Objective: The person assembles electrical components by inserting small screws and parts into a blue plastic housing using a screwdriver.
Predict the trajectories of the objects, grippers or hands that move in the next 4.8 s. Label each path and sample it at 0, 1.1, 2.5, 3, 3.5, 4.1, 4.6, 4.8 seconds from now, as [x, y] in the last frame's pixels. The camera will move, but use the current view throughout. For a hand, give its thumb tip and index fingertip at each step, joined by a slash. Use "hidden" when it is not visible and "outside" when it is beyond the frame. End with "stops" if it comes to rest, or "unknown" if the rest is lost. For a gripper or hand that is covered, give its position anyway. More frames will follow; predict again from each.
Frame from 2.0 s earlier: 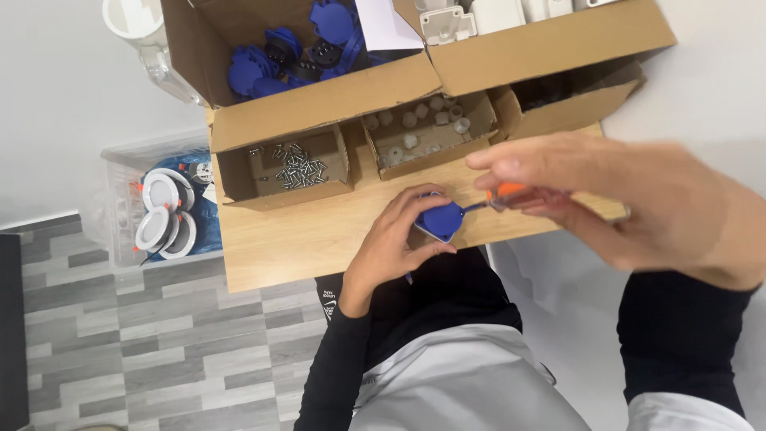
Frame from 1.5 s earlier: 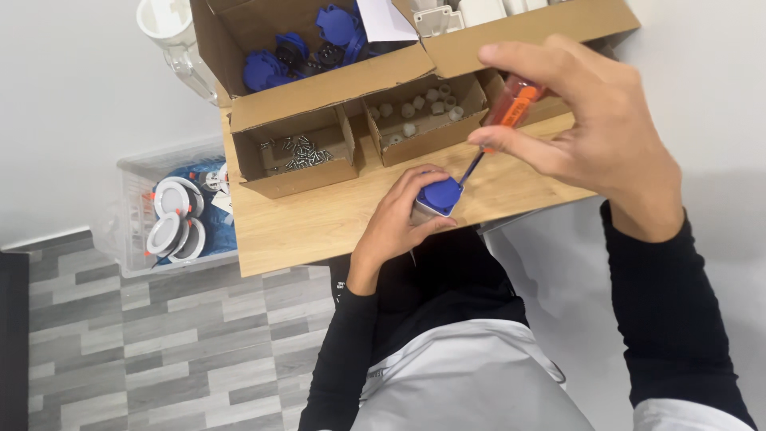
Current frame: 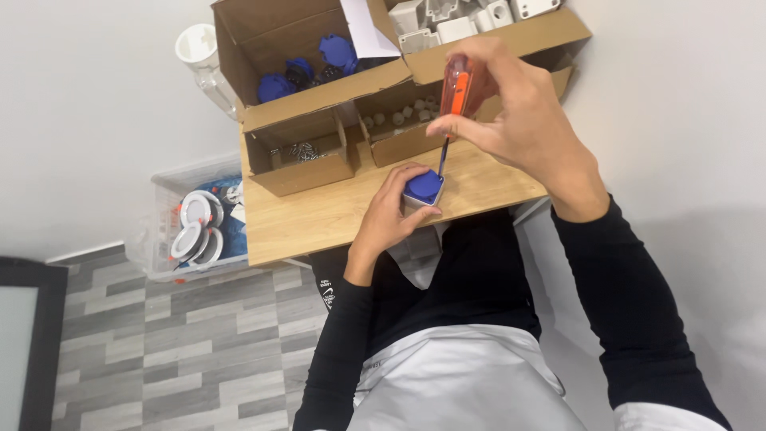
orange-handled screwdriver: [452, 105] [502, 114] [359, 119] [397, 122] [487, 160] [497, 187] [491, 175] [488, 173]
small metal screw: hidden hidden hidden [303, 129] [368, 165] [378, 198] [371, 196] [370, 194]
left hand: [442, 212]/[428, 170] [444, 206]/[420, 166] [427, 201]/[407, 168] [431, 201]/[402, 162] [363, 182]/[342, 160] [378, 200]/[381, 192] [363, 196]/[360, 191] [365, 195]/[360, 190]
right hand: [422, 134]/[450, 67] [533, 97]/[579, 67] [376, 122]/[382, 94] [419, 124]/[449, 101] [529, 158]/[562, 140] [542, 173]/[567, 159] [533, 155]/[552, 143] [531, 151]/[546, 140]

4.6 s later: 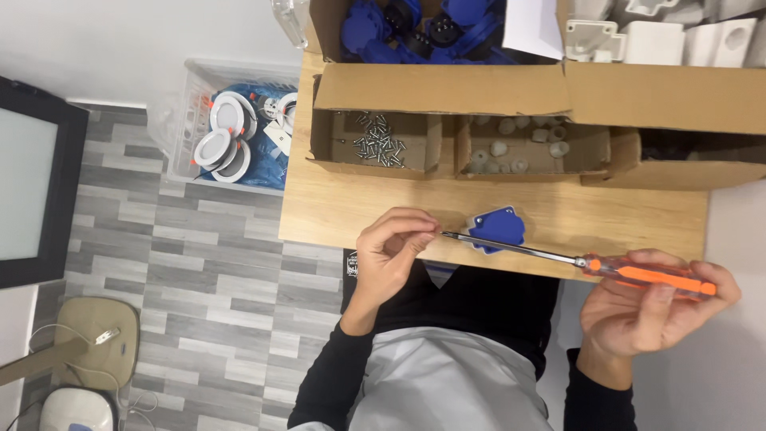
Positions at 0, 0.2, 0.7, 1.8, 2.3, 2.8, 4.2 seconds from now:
orange-handled screwdriver: [592, 265] [587, 255] [597, 252] [665, 246] [647, 247] [637, 250] [633, 248]
small metal screw: [440, 232] [439, 225] [449, 231] [525, 235] [528, 228] [528, 230] [536, 220]
left hand: [434, 234]/[433, 231] [434, 230]/[431, 224] [447, 228]/[449, 230] [483, 256]/[509, 205] [490, 257]/[509, 207] stops
right hand: [665, 279]/[694, 273] [661, 267]/[686, 258] [661, 260]/[701, 244] [726, 257]/[707, 215] [670, 260]/[648, 201] [598, 269]/[649, 255] [623, 286]/[673, 231]

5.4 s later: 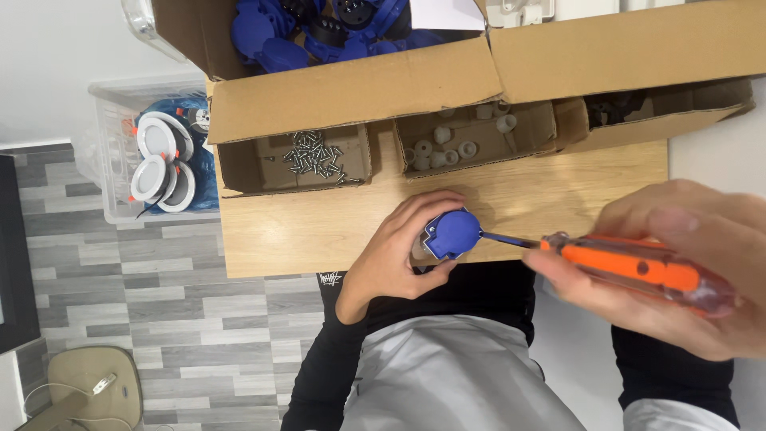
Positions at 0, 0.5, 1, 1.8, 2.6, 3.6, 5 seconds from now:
orange-handled screwdriver: [580, 254] [599, 308] [576, 278] [569, 278] [592, 307] [601, 296] [567, 251]
right hand: [575, 254]/[585, 219] [633, 317]/[568, 244] [528, 297]/[623, 264] [544, 299]/[588, 275] [623, 348]/[557, 297] [614, 310]/[550, 284] [536, 277]/[589, 223]

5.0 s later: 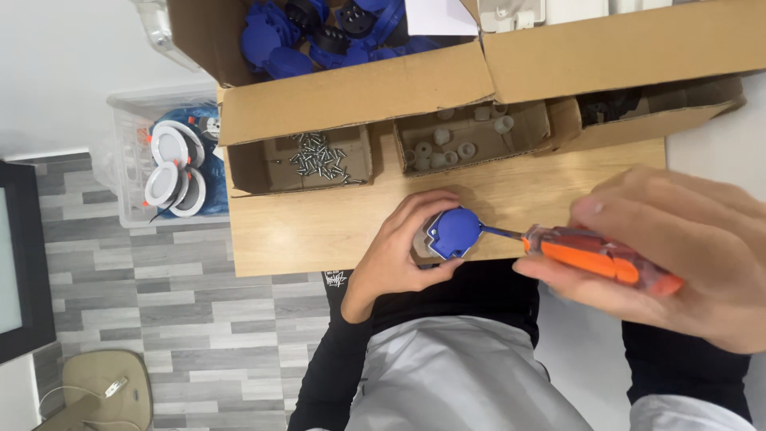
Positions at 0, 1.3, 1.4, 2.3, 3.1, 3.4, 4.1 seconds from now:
orange-handled screwdriver: [557, 244] [405, 157] [405, 160] [553, 224] [571, 253] [573, 252] [641, 261]
small metal screw: hidden hidden hidden [376, 193] [395, 238] [408, 240] [479, 260]
left hand: [464, 263]/[457, 206] [466, 261]/[440, 194] [465, 261]/[438, 194] [372, 237]/[359, 212] [399, 242]/[396, 232] [400, 242]/[404, 232] [466, 286]/[461, 233]
right hand: [528, 271]/[575, 217] [417, 180]/[429, 158] [422, 183]/[437, 154] [649, 253]/[678, 224] [670, 284]/[691, 249] [665, 275]/[689, 241] outside/[701, 214]

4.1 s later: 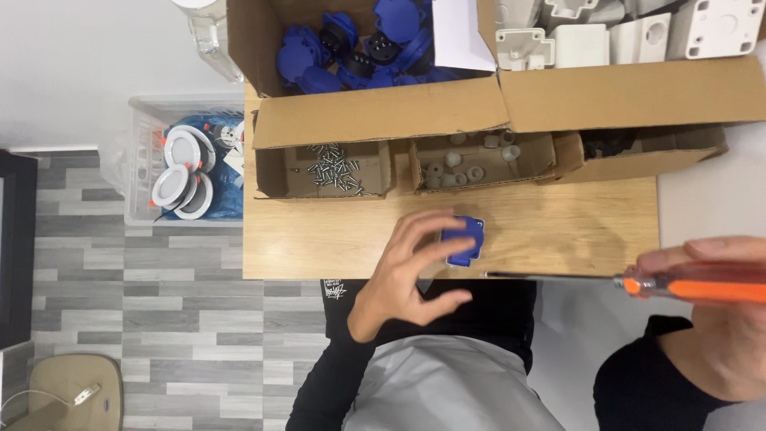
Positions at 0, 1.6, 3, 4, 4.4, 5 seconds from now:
orange-handled screwdriver: [637, 283] [573, 256] [572, 286] [571, 300] [567, 278] [571, 296]
small metal screw: [483, 274] [478, 252] stops
left hand: [473, 295]/[471, 245] [474, 283]/[474, 232] stops
right hand: [753, 298]/[691, 242] [547, 267]/[640, 209] [629, 292]/[562, 275] [585, 306]/[585, 292] [544, 293]/[590, 255] [600, 316]/[583, 292]

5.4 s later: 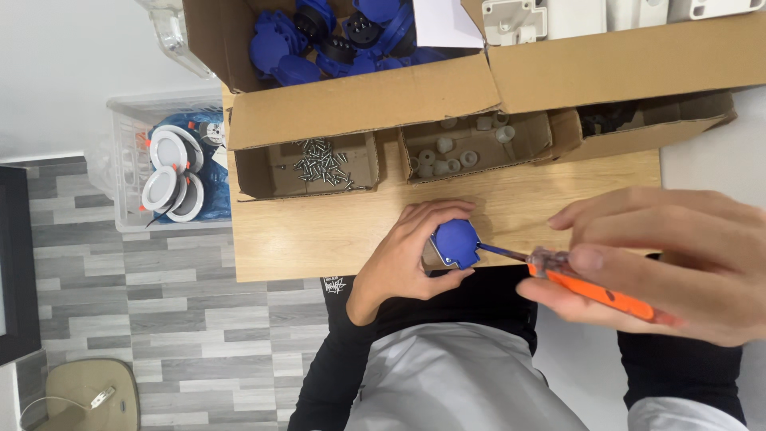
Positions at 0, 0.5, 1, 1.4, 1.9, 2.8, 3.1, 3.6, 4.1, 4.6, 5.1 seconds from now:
orange-handled screwdriver: [558, 269] [575, 313] [558, 268] [548, 266] [554, 275] [541, 267] [556, 281] [565, 271] [561, 283] [545, 287] [665, 301]
small metal screw: [479, 244] [479, 245] [479, 246] [481, 247] [482, 249] [494, 287] [501, 307] [515, 345] [505, 327] [495, 309] hidden
right hand: [530, 286]/[575, 254] [604, 340]/[539, 306] [530, 282]/[573, 247] [556, 310]/[569, 263] [541, 302]/[567, 244] [544, 290]/[534, 239] [509, 296]/[532, 253] [544, 290]/[548, 238] [509, 304]/[558, 247] [518, 308]/[567, 249] [679, 286]/[745, 194]

